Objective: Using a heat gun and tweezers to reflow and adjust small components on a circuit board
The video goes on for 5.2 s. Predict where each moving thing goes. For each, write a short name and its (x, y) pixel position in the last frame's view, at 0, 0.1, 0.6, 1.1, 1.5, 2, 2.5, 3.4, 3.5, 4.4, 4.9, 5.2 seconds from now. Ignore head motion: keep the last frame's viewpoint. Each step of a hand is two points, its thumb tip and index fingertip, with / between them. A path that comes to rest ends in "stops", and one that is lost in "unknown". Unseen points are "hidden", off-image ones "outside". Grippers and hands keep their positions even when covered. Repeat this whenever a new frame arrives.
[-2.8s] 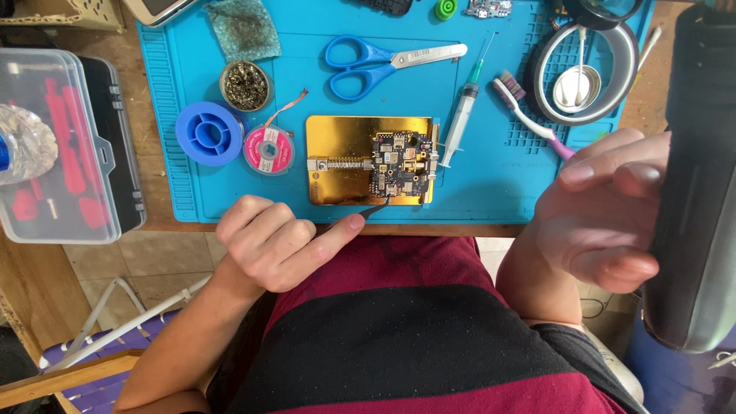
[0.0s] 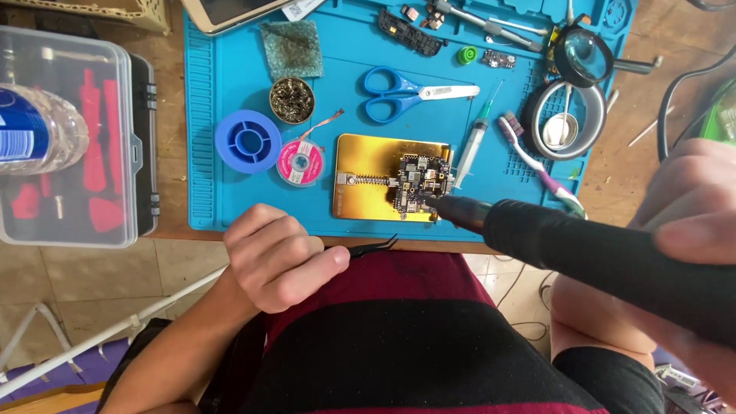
black heat gun: (598, 255) (593, 260) (571, 259) (566, 258) (564, 260) (564, 258) (572, 260) (572, 260) (573, 257) (571, 256) stops
black curved tweezers: (363, 248) (360, 251) (359, 236) (365, 244) (361, 248) (365, 242) (371, 242) (367, 260) (366, 259) (379, 252) (378, 238) (375, 239)
left hand: (328, 243)/(336, 254) (325, 245)/(330, 255) (332, 234)/(333, 237) (334, 225)/(351, 224) (319, 245)/(349, 228) (330, 240)/(354, 222) (338, 243)/(360, 223) (334, 257)/(334, 250) (335, 259)/(336, 249) (364, 241)/(368, 242) (356, 231)/(367, 237) (355, 231)/(359, 239)
right hand: (643, 294)/(667, 237) (641, 253)/(629, 216) (627, 290)/(599, 226) (662, 344)/(610, 233) (656, 336)/(596, 229) (636, 311)/(595, 225) (621, 296)/(584, 229) (589, 292)/(587, 231) (602, 285)/(599, 233) (628, 301)/(608, 235) (613, 291)/(611, 233) (630, 304)/(606, 231)

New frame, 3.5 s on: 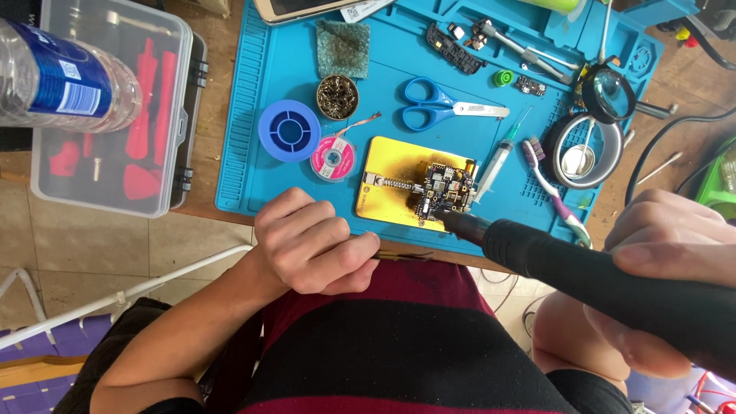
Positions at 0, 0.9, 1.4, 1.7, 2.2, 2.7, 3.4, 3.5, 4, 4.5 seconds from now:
black curved tweezers: (394, 255) (406, 251) (405, 237) stops
left hand: (366, 251)/(364, 242) (392, 238)/(397, 239) (384, 227)/(394, 235) (383, 228)/(386, 236) (386, 229)/(379, 241) (387, 228)/(377, 242) (386, 230)/(380, 241) (386, 230)/(380, 241) (383, 232)/(389, 240) (384, 236)/(390, 240)
right hand: (623, 305)/(623, 257) (647, 323)/(631, 259) (632, 313)/(634, 257) (651, 325)/(630, 255) (659, 338)/(629, 257) (617, 312)/(621, 257) (655, 333)/(628, 255) (638, 319)/(628, 257) (606, 308)/(629, 260) (638, 337)/(627, 265)

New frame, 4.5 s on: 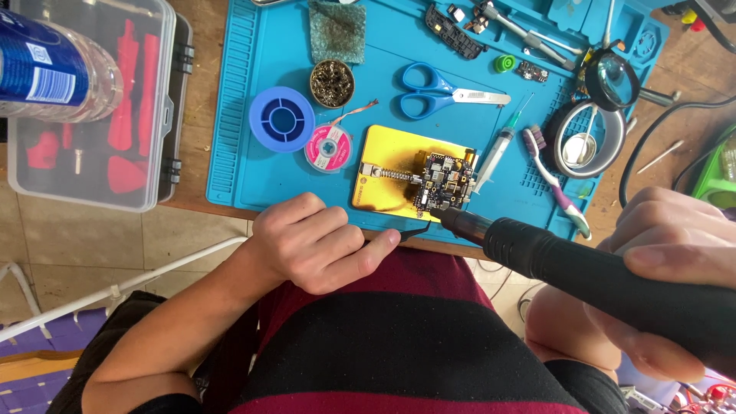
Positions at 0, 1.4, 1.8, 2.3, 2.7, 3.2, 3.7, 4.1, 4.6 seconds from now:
black heat gun: (598, 276) (593, 273) (593, 270) (595, 271) (596, 276) (596, 275) (594, 273) stops
right hand: (646, 331)/(635, 258) (604, 303)/(627, 253) (590, 296)/(629, 252) (618, 298)/(637, 252) (590, 289)/(637, 255) (593, 285)/(644, 262) (600, 286)/(648, 261) (608, 281)/(636, 247) (591, 293)/(624, 248)

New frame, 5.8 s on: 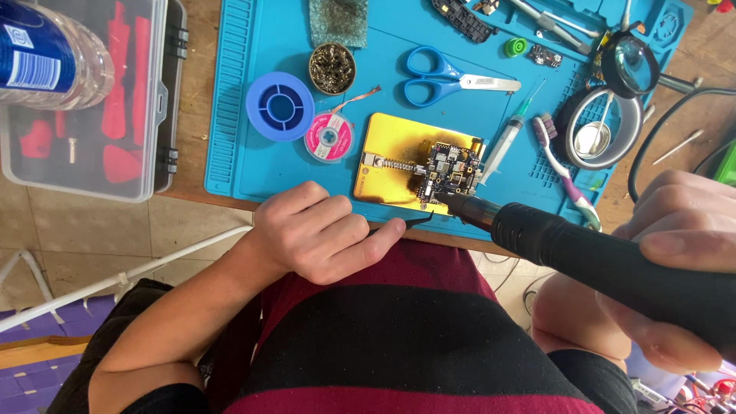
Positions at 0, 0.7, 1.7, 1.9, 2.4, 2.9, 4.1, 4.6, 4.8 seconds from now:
right hand: (638, 288)/(645, 247) (608, 286)/(646, 254) (630, 274)/(647, 249) (641, 278)/(644, 248) (633, 292)/(641, 250) (608, 267)/(648, 251) (615, 265)/(656, 254) (627, 284)/(651, 256) (624, 276)/(651, 252)

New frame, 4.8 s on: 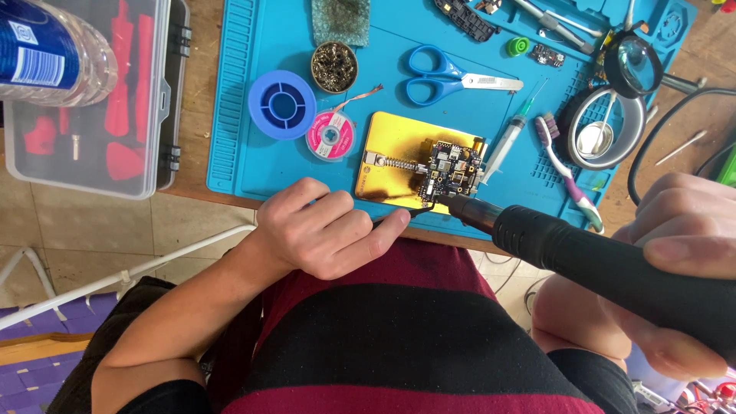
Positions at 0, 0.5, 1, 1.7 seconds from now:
right hand: (626, 275)/(653, 251) (611, 270)/(651, 249) (625, 277)/(650, 250) (624, 273)/(649, 247)

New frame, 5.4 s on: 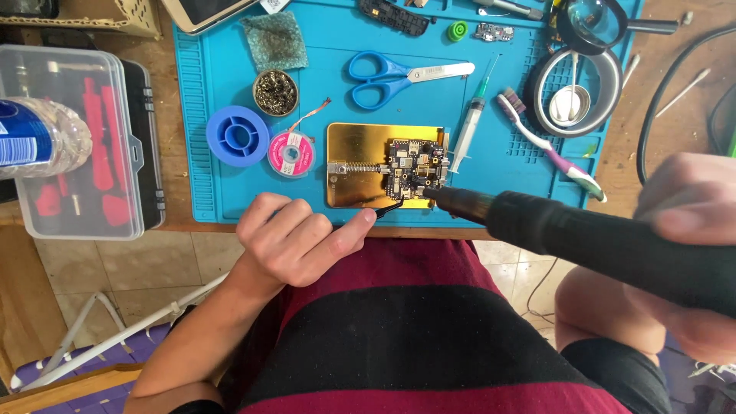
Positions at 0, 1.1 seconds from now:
right hand: (667, 254)/(643, 220) (618, 256)/(579, 205)

